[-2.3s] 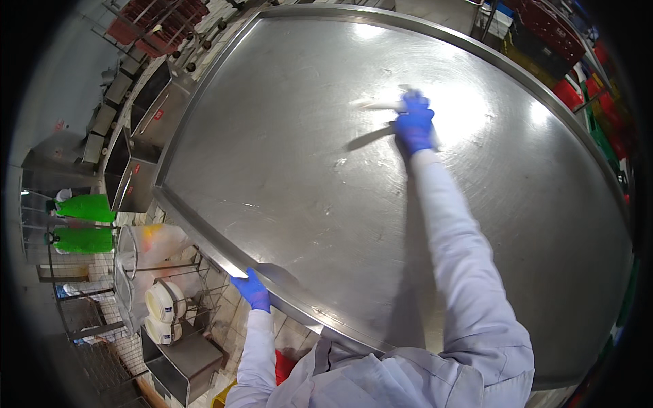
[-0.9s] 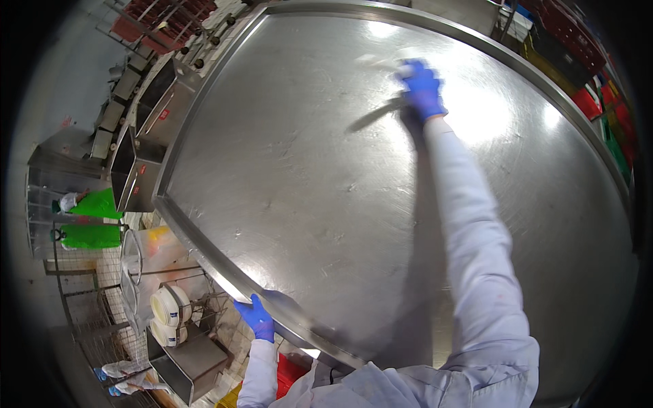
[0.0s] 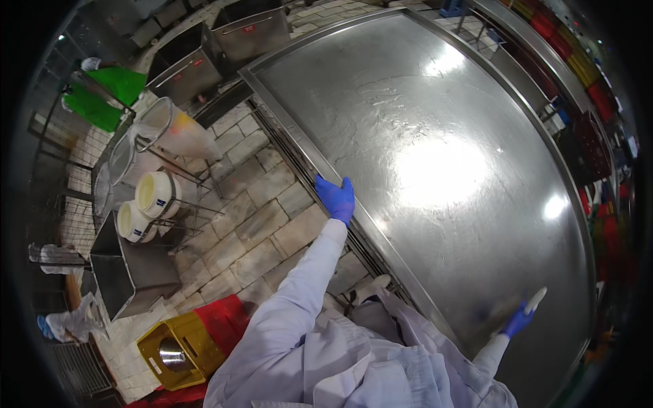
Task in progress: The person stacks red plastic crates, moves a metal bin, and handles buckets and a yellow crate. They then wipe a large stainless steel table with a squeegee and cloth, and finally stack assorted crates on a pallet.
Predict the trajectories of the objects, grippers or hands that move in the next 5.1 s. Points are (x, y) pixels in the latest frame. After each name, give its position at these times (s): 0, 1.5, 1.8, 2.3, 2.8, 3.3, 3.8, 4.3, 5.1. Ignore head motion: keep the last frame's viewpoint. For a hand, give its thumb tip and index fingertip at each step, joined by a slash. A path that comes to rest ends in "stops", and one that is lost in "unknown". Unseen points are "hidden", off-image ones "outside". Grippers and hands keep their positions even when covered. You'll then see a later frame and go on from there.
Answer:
white hand squeegee: (531, 304) (442, 130) (461, 166) (301, 73) (253, 73) (460, 141) (319, 68) (243, 72) (425, 130)
left hand: (343, 178)/(316, 175) (247, 289)/(245, 284) (238, 274)/(237, 271) (213, 292)/(211, 291) (218, 252)/(222, 254) (220, 267)/(219, 267) (218, 237)/(223, 241) (217, 246)/(221, 250) (208, 234)/(211, 239)
right hand: (524, 300)/(528, 298) (441, 127)/(440, 127) (466, 161)/(470, 167) (295, 77)/(307, 71) (252, 82)/(261, 71) (461, 130)/(464, 139) (311, 69)/(320, 69) (245, 83)/(252, 73) (420, 118)/(422, 128)

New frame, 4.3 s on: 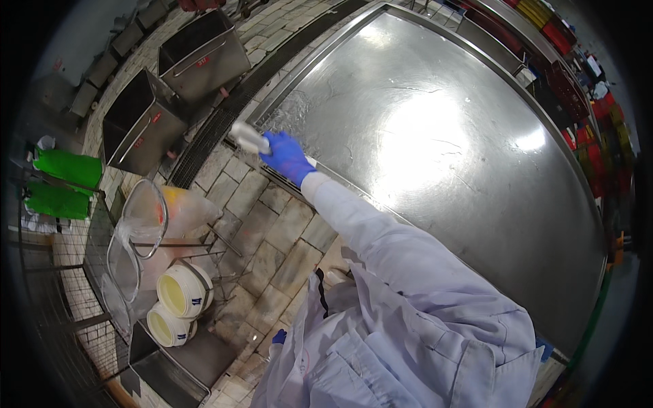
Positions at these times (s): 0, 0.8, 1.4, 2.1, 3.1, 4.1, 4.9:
white hand squeegee: (252, 140) (457, 149) (238, 136) (367, 92) (404, 67) (278, 126) (450, 126)
left hand: (279, 321)/(283, 322) (265, 315)/(269, 317) (281, 311)/(281, 310) (276, 270)/(276, 272) (275, 299)/(278, 302) (287, 336)/(290, 335) (297, 341)/(293, 338)
right hand: (262, 155)/(265, 138) (452, 140)/(452, 147) (250, 149)/(252, 135) (371, 104)/(372, 107) (401, 65)/(405, 65) (274, 131)/(281, 122) (450, 116)/(453, 124)

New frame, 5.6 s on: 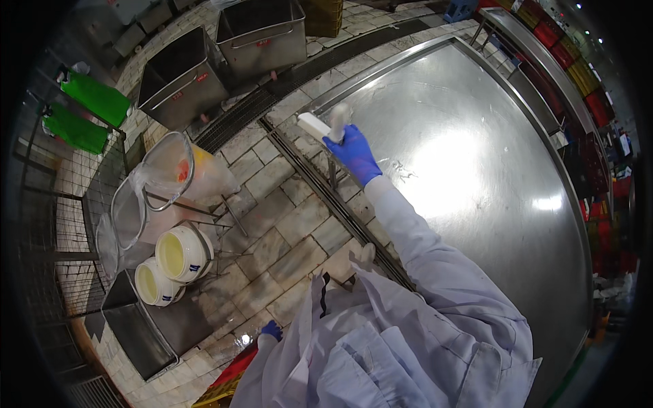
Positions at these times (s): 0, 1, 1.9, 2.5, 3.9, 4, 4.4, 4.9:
white hand squeegee: (326, 128) (464, 230) (338, 77) (419, 157) (415, 109) (404, 100) (388, 48) (394, 165)
left hand: (285, 328)/(283, 322) (264, 301)/(269, 301) (249, 259)/(246, 257) (225, 236)/(226, 239) (231, 155)/(231, 159) (229, 149)/(228, 153) (252, 126)/(251, 126) (271, 91)/(269, 91)
right hand: (330, 141)/(335, 131) (469, 218)/(470, 221) (325, 73)/(339, 75) (418, 145)/(420, 148) (430, 117)/(429, 120) (405, 92)/(409, 99) (382, 50)/(389, 51) (405, 163)/(403, 169)

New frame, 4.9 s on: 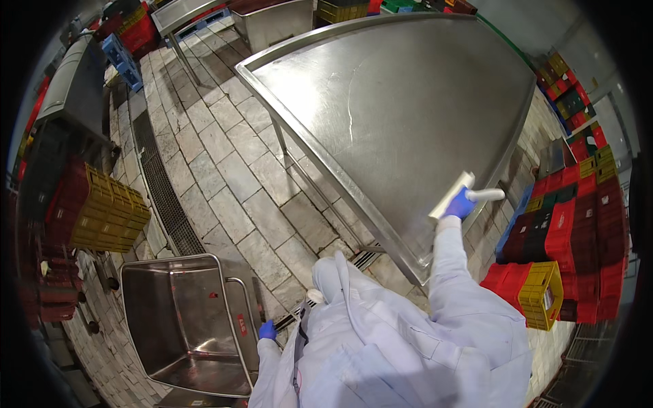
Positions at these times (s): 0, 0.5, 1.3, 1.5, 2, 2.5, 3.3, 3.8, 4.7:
white hand squeegee: (462, 195) (330, 105) (446, 139) (360, 77) (414, 102) (475, 129) (351, 58) (298, 70) (338, 68)
left hand: (275, 323)/(274, 325) (256, 269)/(255, 266) (207, 229)/(205, 221) (212, 211)/(212, 203) unknown
right hand: (466, 186)/(464, 188) (325, 99)/(332, 98) (449, 132)/(453, 141) (363, 71)/(363, 80) (421, 96)/(415, 102) (477, 121)/(483, 133) (347, 54)/(354, 56) (292, 70)/(298, 73) (336, 60)/(340, 65)

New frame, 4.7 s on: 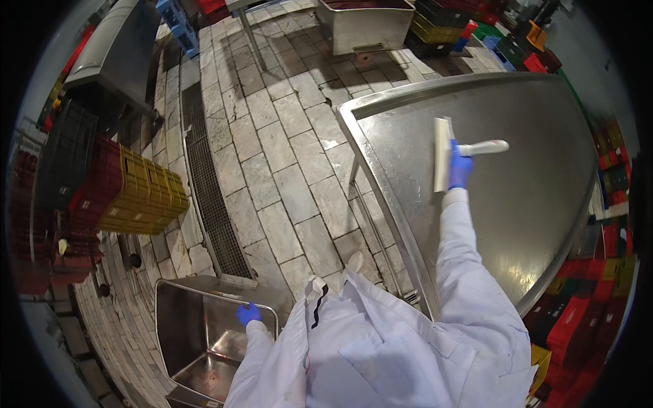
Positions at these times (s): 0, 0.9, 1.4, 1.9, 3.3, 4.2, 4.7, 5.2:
white hand squeegee: (453, 152) (373, 183) (410, 187) (416, 229) (356, 98) hidden hidden (404, 140)
stack of gray, red and yellow crates: (105, 184) (105, 184) (105, 184) (105, 184) (105, 184) (105, 184) (96, 175) (83, 191)
left hand: (251, 302)/(244, 306) (259, 292)/(247, 296) (247, 323)/(239, 329) (253, 295)/(243, 301) (221, 298)/(208, 315) (127, 210)/(123, 225) (99, 192)/(99, 199) (94, 194)/(98, 203)
right hand: (454, 140)/(456, 148) (372, 193)/(380, 189) (410, 185)/(415, 186) (412, 231)/(416, 234) (351, 100)/(351, 103) (170, 70)/(173, 57) (83, 133)/(77, 129) (84, 138)/(74, 138)

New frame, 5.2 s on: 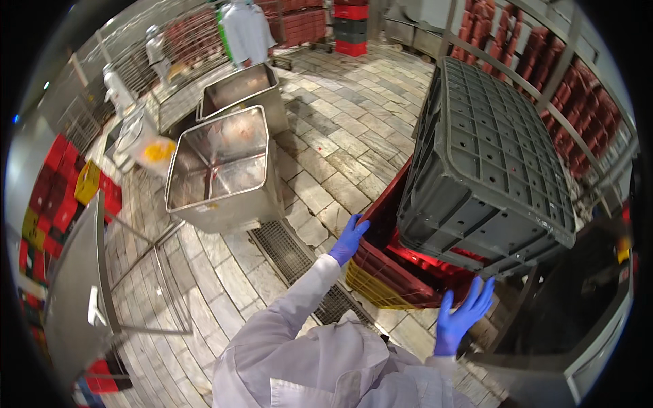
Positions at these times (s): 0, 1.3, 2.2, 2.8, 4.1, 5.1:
stack of gray, red and yellow crates: (459, 209) (447, 243) (293, 374) outside outside hidden
left hand: (368, 222)/(365, 216) (451, 353)/(436, 351) (416, 373)/(408, 385) outside outside unknown
right hand: (454, 293)/(481, 276) (489, 325)/(504, 290) (415, 334)/(386, 331) (329, 376)/(271, 381) outside unknown

